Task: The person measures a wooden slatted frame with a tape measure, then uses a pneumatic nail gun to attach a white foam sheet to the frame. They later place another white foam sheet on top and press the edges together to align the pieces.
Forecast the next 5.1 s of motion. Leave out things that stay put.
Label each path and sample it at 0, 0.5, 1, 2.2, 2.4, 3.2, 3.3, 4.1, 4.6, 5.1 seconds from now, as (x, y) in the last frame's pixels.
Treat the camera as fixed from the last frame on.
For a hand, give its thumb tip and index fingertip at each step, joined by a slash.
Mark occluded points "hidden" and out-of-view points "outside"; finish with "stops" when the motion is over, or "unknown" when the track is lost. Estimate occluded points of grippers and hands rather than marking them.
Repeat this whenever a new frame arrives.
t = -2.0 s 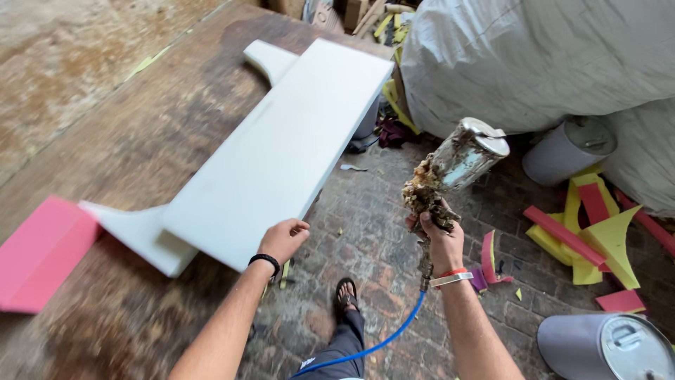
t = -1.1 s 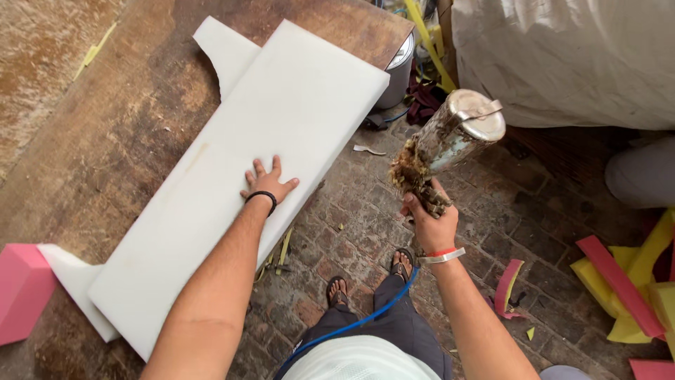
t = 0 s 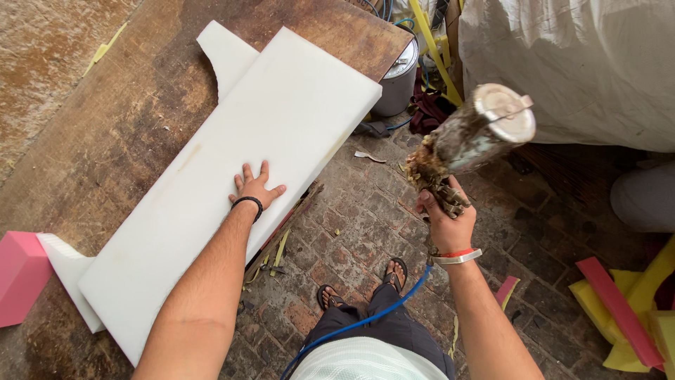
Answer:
glue-crusted metal spray gun: (456, 148) (464, 141) (485, 134) (398, 190) (400, 190) (385, 217) (371, 223) (364, 262) (356, 274) (335, 299)
long rectangular white foam sheet: (234, 195) (233, 195) (231, 194) (234, 189) (234, 190) (230, 192) (230, 194) (226, 196) (223, 203) (221, 210)
blue air hose: (378, 317) (385, 314) (397, 306) (365, 355) (365, 361) outside outside outside outside outside
right hand: (425, 193)/(434, 174) (431, 190)/(440, 170) (448, 178)/(458, 158) (380, 240)/(383, 222) (382, 243)/(390, 224) (359, 270)/(367, 249) (351, 280)/(360, 257) (335, 312)/(346, 287) (324, 326)/(337, 300) (307, 352)/(322, 323)

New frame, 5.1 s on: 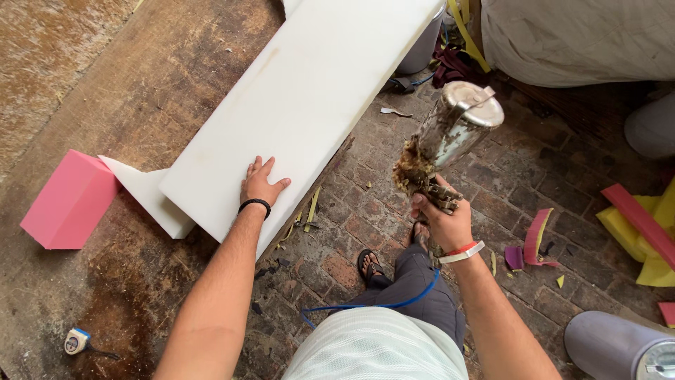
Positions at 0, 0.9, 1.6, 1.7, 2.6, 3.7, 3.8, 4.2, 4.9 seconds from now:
glue-crusted metal spray gun: (443, 140) (415, 154) (398, 195) (389, 194) (365, 221) (322, 245) (316, 248) (328, 249) (342, 236)
long rectangular white foam sheet: (303, 102) (297, 108) (285, 126) (282, 125) (273, 137) (257, 162) (255, 161) (254, 157) (259, 149)
blue air hose: (392, 306) (378, 344) (347, 368) (350, 375) outside outside outside outside outside
left hand: (289, 181)/(271, 158) (255, 230)/(254, 202) (245, 235)/(259, 211) (244, 235)/(259, 210) (234, 238)/(243, 212) (227, 237)/(244, 212) stops
right hand: (417, 195)/(424, 175) (398, 207)/(400, 195) (371, 248)/(378, 226) (365, 250)/(372, 230) (346, 275)/(351, 253) (310, 305)/(315, 281) (310, 308)/(315, 280) (314, 307)/(316, 285) (323, 295)/(327, 272)

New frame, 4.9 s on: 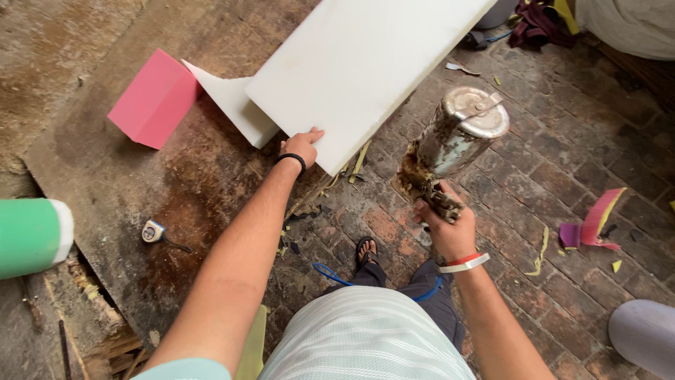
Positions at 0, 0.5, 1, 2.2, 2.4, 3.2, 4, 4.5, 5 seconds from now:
glue-crusted metal spray gun: (448, 148) (481, 132) (543, 73) outside outside outside outside outside outside
long rectangular white foam sheet: (371, 44) (395, 17) outside (441, 97) (441, 97) hidden hidden hidden hidden
blue air hose: (418, 299) (435, 288) (509, 255) (534, 374) outside outside outside outside outside
left hand: (303, 151)/(322, 132) (309, 151)/(321, 129) (335, 147)/(335, 124) (501, 356)/(491, 355) outside outside outside outside outside
right hand: (418, 206)/(421, 187) (447, 186)/(455, 165) (512, 134)/(513, 115) outside outside outside outside outside outside

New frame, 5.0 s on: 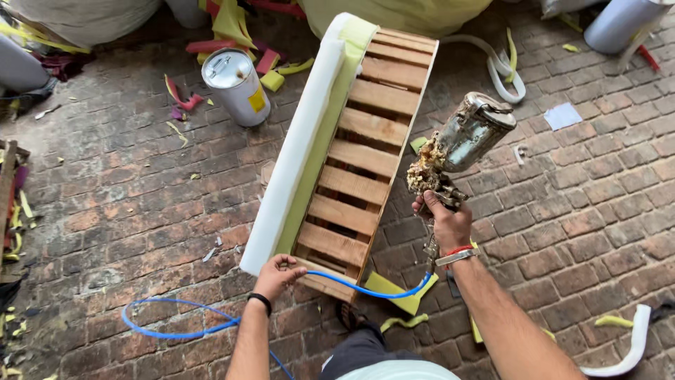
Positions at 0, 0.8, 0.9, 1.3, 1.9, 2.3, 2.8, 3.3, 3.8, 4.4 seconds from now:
glue-crusted metal spray gun: (456, 146) (401, 41) (397, 37) (395, 34) (403, 24) (385, 48) (382, 54) (376, 59) (370, 68) (368, 90)
blue air hose: (327, 277) (344, 185) (344, 179) (354, 171) (367, 171) (369, 188) (365, 194) (367, 195) (359, 206) (343, 229)
left hand: (304, 270)/(296, 263) (330, 205)/(320, 211) (332, 201)/(322, 207) (343, 193)/(333, 199) (355, 195)/(345, 202) (358, 208)/(350, 212) (356, 214)/(347, 219) (358, 211)/(347, 214) (350, 223)/(339, 227) (336, 241)/(325, 244)
right hand: (428, 192)/(426, 191) (392, 79)/(392, 78) (390, 74)/(389, 71) (390, 71)/(389, 64) (399, 59)/(399, 50) (389, 82)/(387, 72) (382, 92)/(381, 83) (380, 97)/(377, 88) (372, 105)/(369, 100) (368, 126)/(368, 117)

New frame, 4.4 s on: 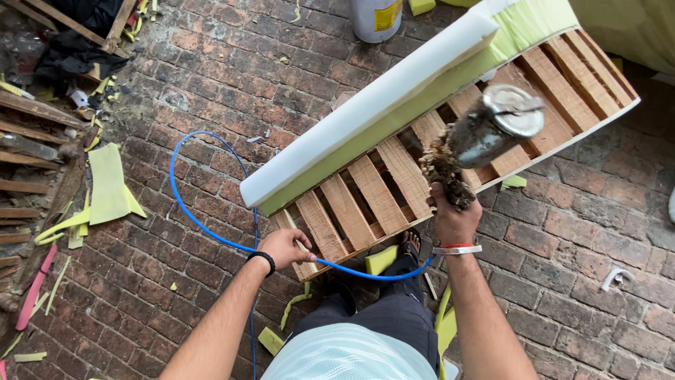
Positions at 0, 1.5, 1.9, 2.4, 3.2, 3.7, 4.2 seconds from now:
glue-crusted metal spray gun: (475, 139) (415, 171) (410, 182) (393, 182) (354, 189) (314, 194) (296, 199)
blue air hose: (322, 262) (283, 276) (284, 280) (271, 281) (260, 288) (242, 295) (235, 303)
left hand: (314, 261)/(306, 251) (277, 273)/(272, 260) (276, 278)/(269, 263) (265, 278)/(259, 265) (254, 284)/(248, 271) (236, 292)/(228, 279) (228, 301)/(219, 289)
right hand: (436, 183)/(447, 169) (382, 213)/(388, 205) (377, 221)/(388, 207) (362, 223)/(371, 211) (335, 229)/(349, 210) (304, 232)/(312, 214) (291, 235)/(299, 218)

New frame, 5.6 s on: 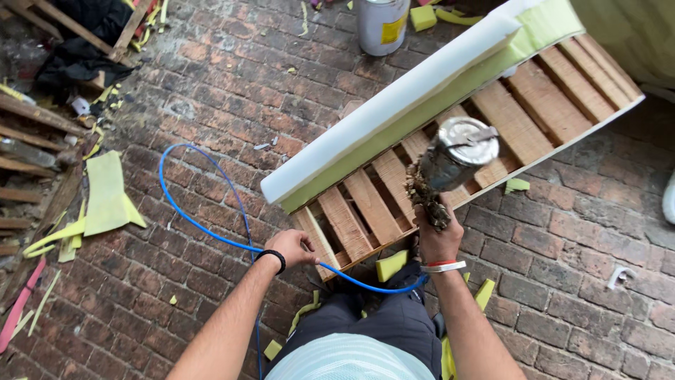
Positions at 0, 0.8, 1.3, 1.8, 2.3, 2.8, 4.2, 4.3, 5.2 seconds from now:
glue-crusted metal spray gun: (445, 167) (611, 78) (533, 94) (394, 153) (212, 110) outside outside outside outside
blue air hose: (325, 265) (404, 222) (393, 236) (300, 278) (166, 266) (67, 172) outside outside outside
left hand: (317, 264)/(308, 252) (390, 224)/(378, 218) (378, 236)/(365, 230) (295, 277)/(286, 264) (177, 264)/(168, 262) (89, 181)/(82, 183) outside outside outside
right hand: (420, 208)/(436, 193) (546, 131)/(565, 115) (493, 149)/(501, 132) (381, 201)/(382, 193) (231, 158)/(234, 145) (124, 53)/(127, 48) outside outside outside

